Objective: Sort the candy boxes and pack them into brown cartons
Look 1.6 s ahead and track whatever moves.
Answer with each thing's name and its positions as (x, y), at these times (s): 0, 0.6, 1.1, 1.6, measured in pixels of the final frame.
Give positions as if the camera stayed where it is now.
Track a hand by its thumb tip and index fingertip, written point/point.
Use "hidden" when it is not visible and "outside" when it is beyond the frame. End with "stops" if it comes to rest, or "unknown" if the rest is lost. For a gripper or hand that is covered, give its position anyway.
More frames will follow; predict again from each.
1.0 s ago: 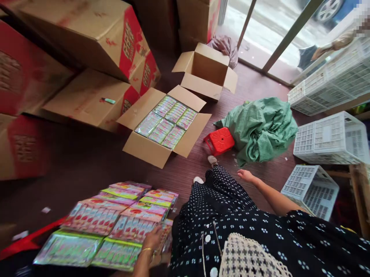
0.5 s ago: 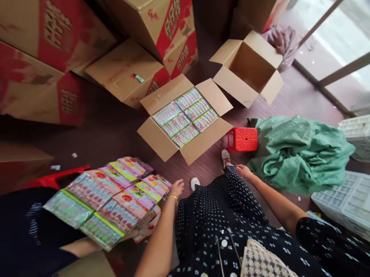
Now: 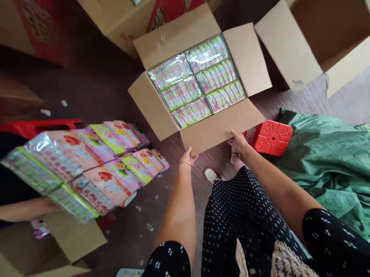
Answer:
open brown carton for candy boxes: (197, 83) (199, 108) (209, 151) (210, 145)
left hand: (191, 145)/(192, 147) (199, 168)/(198, 171) (243, 205)/(245, 207) (219, 183)/(208, 186)
right hand: (231, 130)/(232, 132) (236, 149)/(238, 148) unknown

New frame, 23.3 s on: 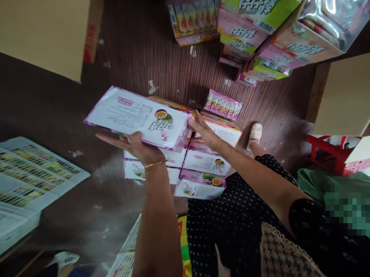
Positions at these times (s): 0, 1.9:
purple and white passion fruit candy box: (139, 118) (149, 115)
purple passion fruit candy box: (223, 105) (232, 106)
right hand: (183, 121)/(186, 111) (229, 121)/(239, 104)

